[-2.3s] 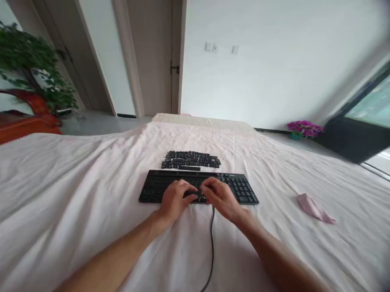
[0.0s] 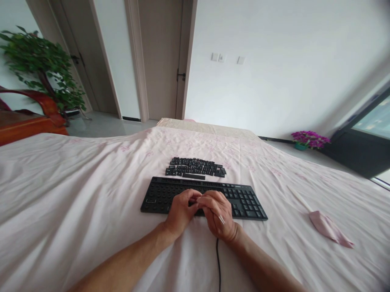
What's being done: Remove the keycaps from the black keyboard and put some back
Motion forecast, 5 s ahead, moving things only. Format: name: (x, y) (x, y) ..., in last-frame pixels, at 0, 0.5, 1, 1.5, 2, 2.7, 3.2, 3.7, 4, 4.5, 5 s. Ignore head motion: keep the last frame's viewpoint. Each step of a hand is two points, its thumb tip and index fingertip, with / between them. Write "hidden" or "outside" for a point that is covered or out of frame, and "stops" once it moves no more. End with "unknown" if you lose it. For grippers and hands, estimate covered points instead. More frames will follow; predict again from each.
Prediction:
wire keycap puller: (220, 217) (203, 201) (216, 173) (213, 175) (226, 185) (215, 207) (223, 202) (232, 204) (229, 209) (210, 196) (215, 188)
black keycap: hidden (199, 198) (211, 176) stops
black keycap: hidden hidden hidden hidden hidden hidden hidden hidden (208, 202) (204, 196) (211, 188)
left hand: (201, 203)/(203, 199) (199, 201)/(195, 184) (194, 200)/(199, 188) (193, 200)/(199, 191) (197, 203)/(204, 199) (208, 217)/(210, 208) (212, 210)/(208, 211) (214, 210)/(212, 212) (209, 204)/(211, 199) (203, 200)/(201, 185) (203, 197)/(199, 182)
right hand: (204, 207)/(196, 204) (205, 195)/(200, 194) (214, 176)/(213, 176) (211, 175)/(210, 176) (223, 173)/(215, 184) (208, 197)/(211, 207) (206, 201)/(211, 213) (223, 192)/(219, 210) (218, 199)/(212, 208) (211, 194)/(205, 192) (213, 190)/(212, 189)

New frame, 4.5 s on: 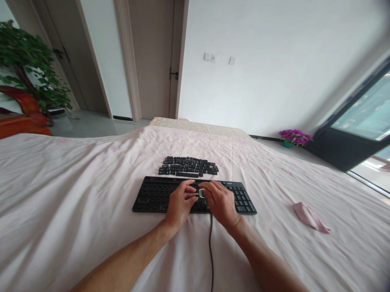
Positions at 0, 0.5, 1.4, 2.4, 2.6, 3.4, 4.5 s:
wire keycap puller: (203, 193) (207, 185) (215, 166) (214, 199) (215, 197) (224, 199) (211, 191)
black keycap: (197, 193) (204, 185) (211, 168) (206, 174) stops
left hand: (196, 197)/(194, 183) (196, 194)/(192, 180) (193, 195)/(198, 189) (204, 210)/(208, 203) unknown
right hand: (203, 191)/(198, 189) (206, 187)/(204, 186) (213, 165)/(211, 170) (207, 193)/(209, 202) (203, 197)/(205, 206) (223, 187)/(220, 205) (209, 191)/(210, 195)

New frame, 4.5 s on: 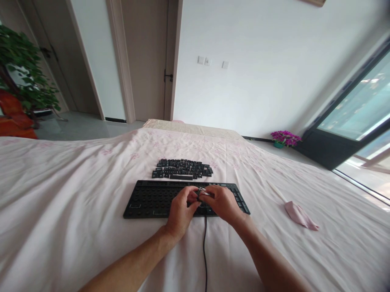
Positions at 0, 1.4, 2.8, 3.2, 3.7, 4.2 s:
wire keycap puller: (205, 193) (227, 183) (211, 194) (221, 202) (235, 193) (219, 218)
black keycap: (198, 193) (206, 177) stops
left hand: (198, 202)/(197, 190) (198, 205)/(203, 202) (206, 217)/(206, 207) (213, 211)/(210, 210) (215, 211)/(211, 208) (205, 204)/(206, 196)
right hand: (202, 194)/(203, 197) (223, 174)/(214, 185) (202, 196)/(207, 208) (213, 197)/(213, 211) (226, 187)/(222, 206) (206, 203)/(202, 204)

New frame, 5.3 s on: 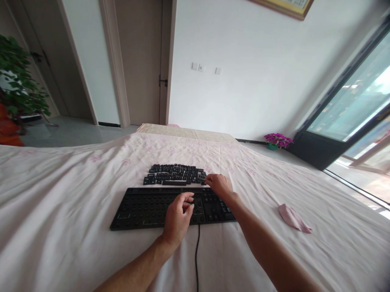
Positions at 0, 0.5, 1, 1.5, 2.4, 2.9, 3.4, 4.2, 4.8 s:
wire keycap puller: (210, 180) (221, 178) (215, 183) (214, 181) (210, 184) (212, 184) (212, 180) (225, 192) (209, 179)
left hand: (190, 206)/(193, 196) (192, 205)/(195, 197) (197, 189)/(200, 187) (200, 190)/(203, 187) (199, 190)/(203, 187) (199, 190)/(203, 187) (200, 190)/(204, 187) (203, 188)/(204, 184) (203, 186)/(204, 176)
right hand: (206, 181)/(206, 182) (219, 171)/(212, 178) (214, 176)/(212, 180) (211, 177)/(209, 184) (206, 183)/(204, 188) (208, 184)/(206, 188) (206, 181)/(204, 186) (216, 182)/(211, 187) (204, 184)/(203, 181)

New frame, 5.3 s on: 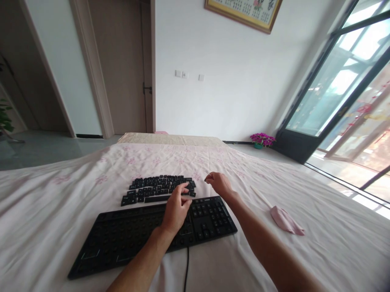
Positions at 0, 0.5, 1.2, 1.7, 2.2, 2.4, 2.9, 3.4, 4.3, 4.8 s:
wire keycap puller: (211, 177) (207, 178) (209, 186) (201, 196) (202, 195) (202, 194) (203, 193) (202, 191) (202, 191) (206, 192)
left hand: (189, 201)/(189, 185) (189, 203)/(193, 193) (189, 202)/(195, 197) (189, 202)/(195, 199) (189, 202)/(195, 198) (192, 203)/(196, 198) (200, 200)/(198, 200) (198, 200)/(196, 200) (198, 199)/(199, 198) (199, 197)/(200, 201)
right hand: (207, 181)/(207, 181) (204, 179)/(203, 178) (205, 180)/(201, 183) (198, 194)/(198, 195) (196, 197)/(195, 197) (197, 193)/(197, 197) (198, 191)/(197, 196) (197, 193)/(200, 195) (198, 191)/(198, 192) (200, 192)/(200, 192)

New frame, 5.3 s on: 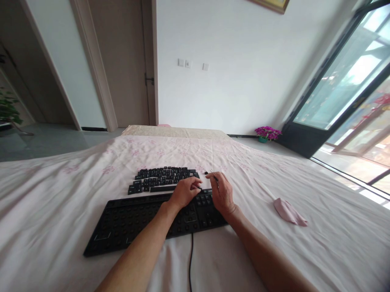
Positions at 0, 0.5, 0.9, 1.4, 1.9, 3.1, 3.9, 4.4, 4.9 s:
wire keycap puller: (216, 182) (206, 180) (217, 171) (214, 171) (210, 172) (217, 167) (218, 181) (208, 185) (211, 184)
black keycap: (200, 189) (200, 180) (213, 173) stops
right hand: (211, 178)/(207, 179) (204, 182)/(204, 184) (215, 172)/(214, 173) (211, 172)/(208, 171) (207, 173)/(205, 172) (213, 166)/(211, 170) (211, 181)/(211, 185) (203, 186)/(204, 189) (206, 185)/(207, 188)

